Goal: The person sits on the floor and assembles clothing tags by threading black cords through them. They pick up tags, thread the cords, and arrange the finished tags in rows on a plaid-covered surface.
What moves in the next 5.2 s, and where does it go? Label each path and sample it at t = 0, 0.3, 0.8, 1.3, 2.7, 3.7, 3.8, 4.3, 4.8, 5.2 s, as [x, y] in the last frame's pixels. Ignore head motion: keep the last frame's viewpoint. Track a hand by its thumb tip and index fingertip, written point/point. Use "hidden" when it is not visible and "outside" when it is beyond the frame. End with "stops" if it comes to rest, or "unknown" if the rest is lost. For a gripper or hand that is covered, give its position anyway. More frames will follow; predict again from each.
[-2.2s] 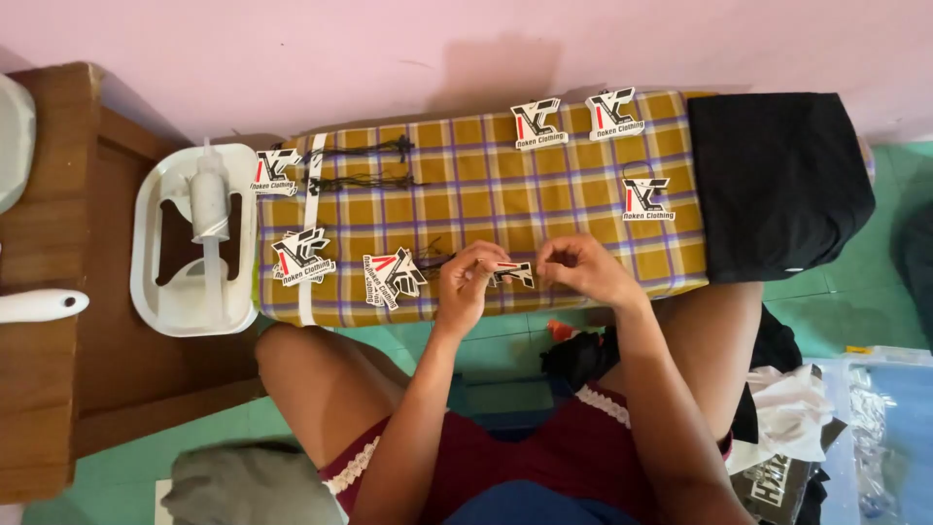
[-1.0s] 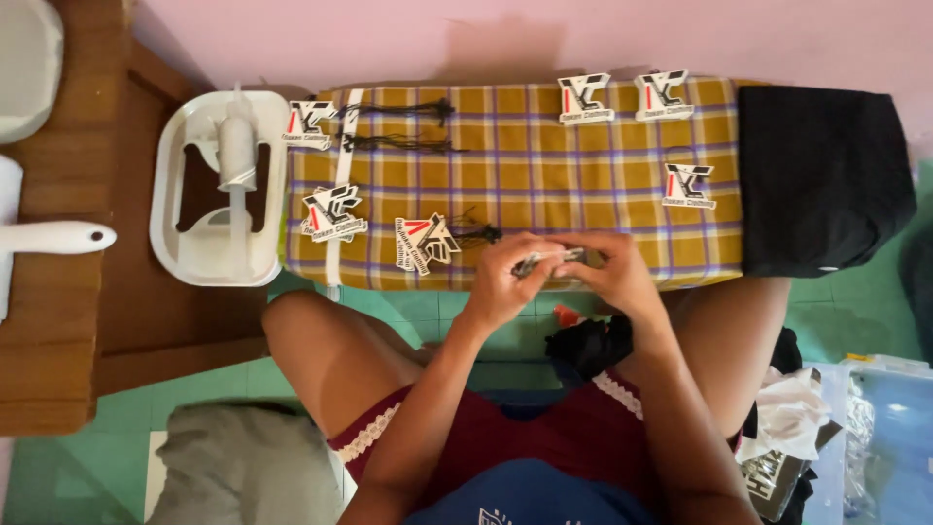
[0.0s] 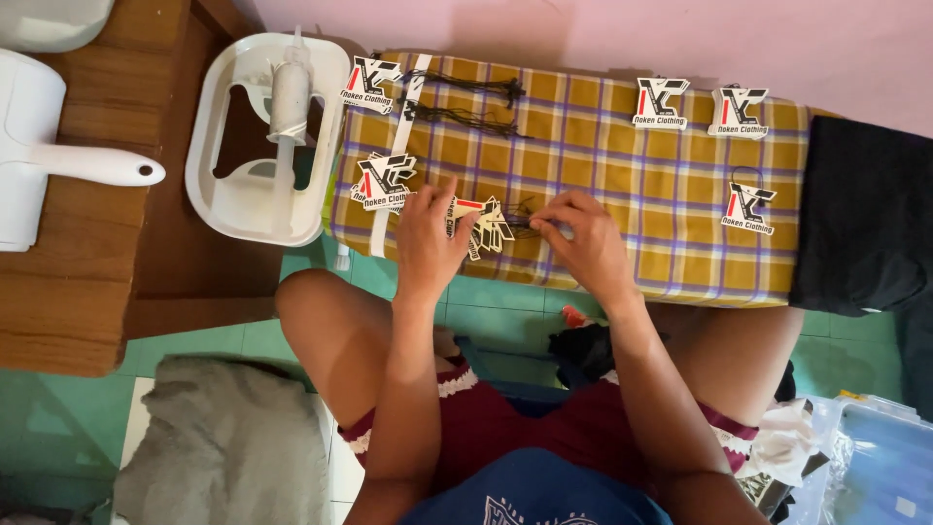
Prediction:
clothing tag with black cord: [748, 207] [748, 207] [748, 207] [734, 222] [690, 223] [684, 222] [679, 220] [686, 220] [678, 213] [686, 218]
left hand: [478, 210]/[457, 182] [480, 214]/[464, 194] [560, 254]/[558, 254] [629, 273]/[624, 274] [684, 232]/[702, 229] [699, 245]/[690, 231] [689, 238]/[688, 232] [692, 231]/[689, 230] [689, 217]/[689, 224] [690, 214]/[690, 220]
right hand: [535, 223]/[535, 220] [504, 237]/[515, 210] [729, 195]/[735, 168] [718, 199]/[727, 194] [723, 215]/[726, 202] [705, 223]/[711, 211] [702, 224]/[709, 212] [728, 210]/[737, 198] [688, 229]/[679, 237] [688, 230]/[692, 230]

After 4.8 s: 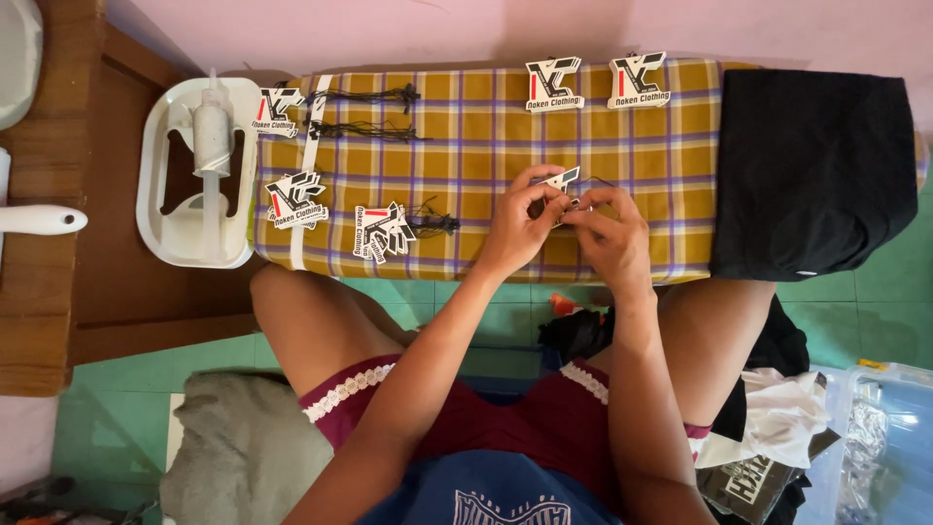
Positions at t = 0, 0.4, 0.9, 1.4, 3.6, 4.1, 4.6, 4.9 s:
clothing tag with black cord: [557, 195] [560, 200] [561, 201] [562, 202] [561, 203] [557, 212] [540, 218] [534, 224]
left hand: [567, 198]/[570, 205] [566, 196]/[570, 201] [557, 214]/[559, 192] [560, 210]/[565, 204] [776, 440]/[911, 238] [566, 240]/[552, 179] [538, 217]/[534, 201] [531, 226]/[527, 211]
right hand: [577, 210]/[566, 220] [566, 212]/[567, 212] [587, 198]/[586, 198] [593, 194]/[595, 188] [577, 195]/[580, 188] [572, 217]/[582, 211] [583, 219]/[589, 217] [593, 222]/[598, 222]

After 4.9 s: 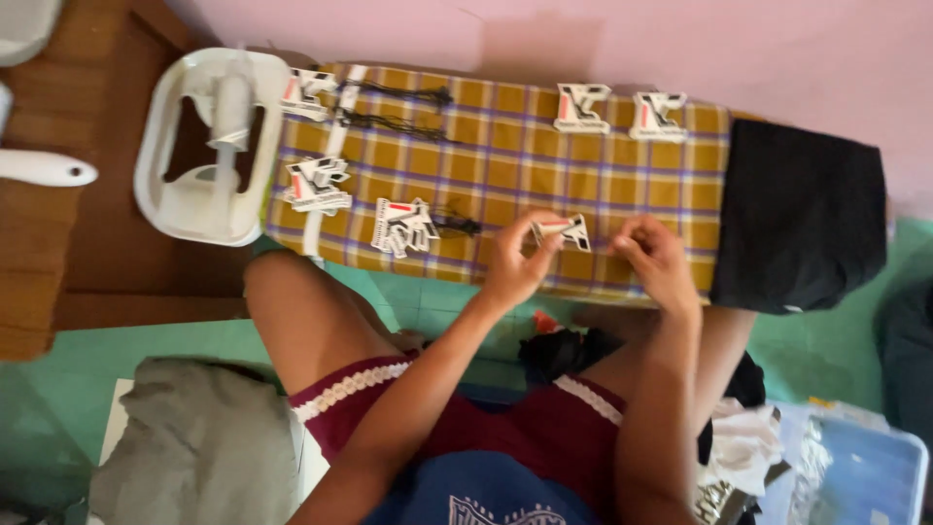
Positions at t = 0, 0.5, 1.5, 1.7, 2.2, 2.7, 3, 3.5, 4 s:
clothing tag with black cord: [561, 233] [445, 235] [386, 223] [394, 222] hidden hidden hidden hidden hidden
stack of corded clothing tags: [404, 226] [404, 226] [404, 226] [404, 226] [402, 231] [403, 230] [396, 231] [422, 234] [471, 246]
left hand: [564, 235]/[562, 219] [447, 238]/[446, 214] [384, 214]/[373, 193] [392, 217]/[376, 199] [392, 220]/[375, 202] [389, 227]/[376, 206] [381, 223]/[375, 206] [361, 223]/[377, 192] [483, 254]/[481, 211]
right hand: [615, 239]/[619, 240] [520, 257]/[529, 224] [417, 244]/[416, 242] [422, 244]/[424, 240] [394, 254]/[393, 212] [419, 250]/[397, 201] [415, 253]/[394, 201] [412, 250]/[414, 212] [461, 249]/[471, 220]

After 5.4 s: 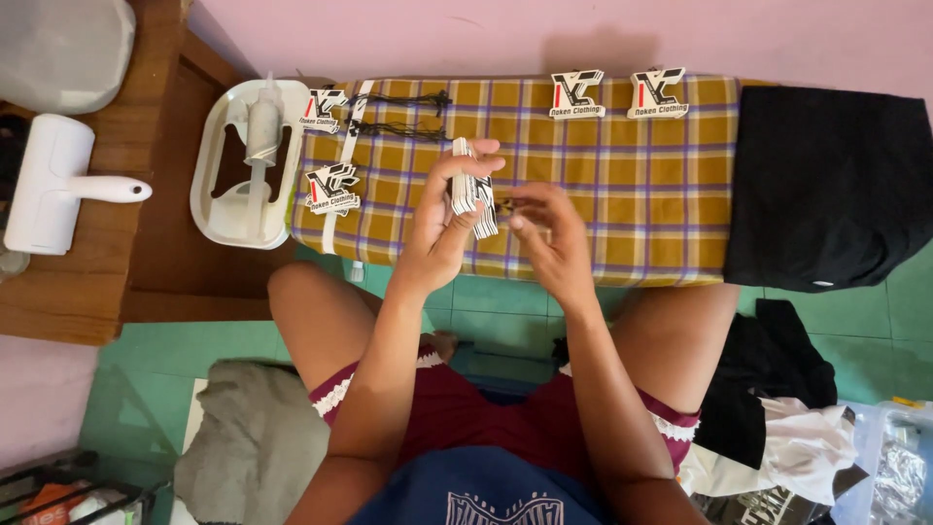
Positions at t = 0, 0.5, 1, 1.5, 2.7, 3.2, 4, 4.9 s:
stack of corded clothing tags: [472, 190] [476, 208] [485, 205] [480, 218] [477, 208] [463, 207] [450, 202] [438, 205]
left hand: [478, 196]/[488, 171] [484, 226]/[489, 201] [503, 224]/[506, 200] [500, 229]/[493, 196] [485, 213]/[479, 177] [483, 208]/[465, 174] [470, 194]/[448, 162] [456, 204]/[439, 168]
right hand: [515, 217]/[511, 199] [501, 246]/[499, 224] [496, 251]/[506, 236] [507, 256]/[512, 225] [519, 230]/[515, 233] [510, 240]/[519, 215] [496, 235]/[497, 216] [495, 243]/[495, 236]

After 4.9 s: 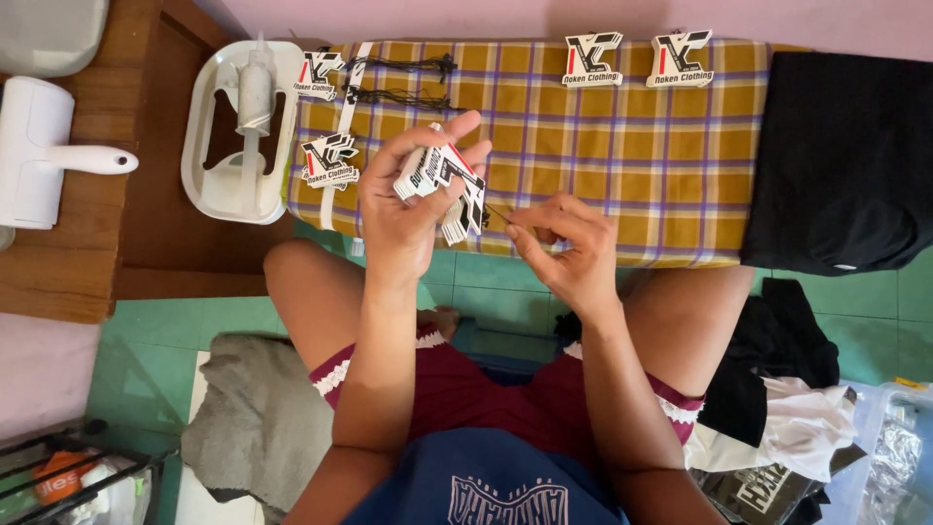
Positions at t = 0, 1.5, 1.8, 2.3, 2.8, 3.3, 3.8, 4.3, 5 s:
stack of corded clothing tags: [445, 184] [508, 220] [504, 217] [491, 220] [490, 218] [503, 229] [513, 112] [503, 55] [517, 65]
left hand: [465, 184]/[447, 144] [539, 236]/[542, 194] [535, 232]/[535, 198] [527, 233]/[519, 209] [521, 231]/[509, 211] [521, 240]/[514, 214] [458, 166]/[434, 94] [462, 165]/[467, 140] [464, 166]/[469, 143]
right hand: [505, 225]/[505, 217] [529, 214]/[503, 208] [532, 215]/[510, 234] [518, 219]/[508, 248] [521, 219]/[507, 239] [526, 228]/[509, 222] [527, 121]/[538, 117] [502, 42]/[519, 41] [521, 54]/[519, 29]

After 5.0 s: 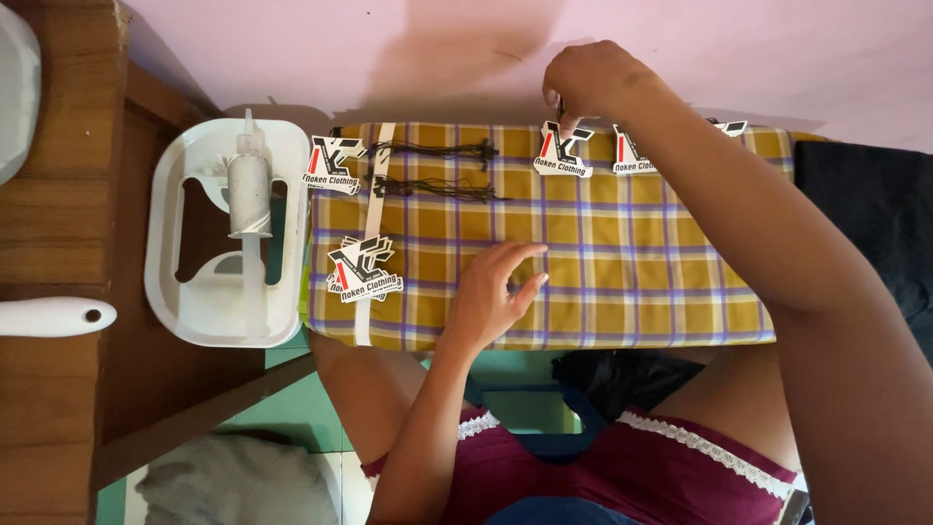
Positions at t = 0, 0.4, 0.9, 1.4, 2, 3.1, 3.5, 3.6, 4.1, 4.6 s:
stack of cordless clothing tags: [363, 270] [363, 270] [363, 270] [353, 278] [495, 322] [622, 258] [616, 248] [620, 248] [607, 239] [610, 233]
single cordless clothing tag: hidden hidden hidden hidden hidden hidden hidden hidden [657, 240] [722, 225]
left hand: [548, 278]/[546, 249] [544, 277]/[546, 252] [439, 333]/[448, 350] [306, 349]/[355, 352] [511, 331]/[504, 266] [643, 260]/[629, 208] [619, 245]/[613, 216] [625, 247]/[618, 217] [615, 237]/[611, 209] [623, 232]/[615, 197]
right hand: [566, 139]/[559, 112] [578, 117]/[567, 121] [362, 326]/[341, 238] [378, 311]/[337, 249] [493, 359]/[471, 282] [609, 290]/[628, 229] [616, 284]/[634, 227] [622, 281]/[638, 228] [645, 268]/[662, 231] [708, 249]/[712, 213]

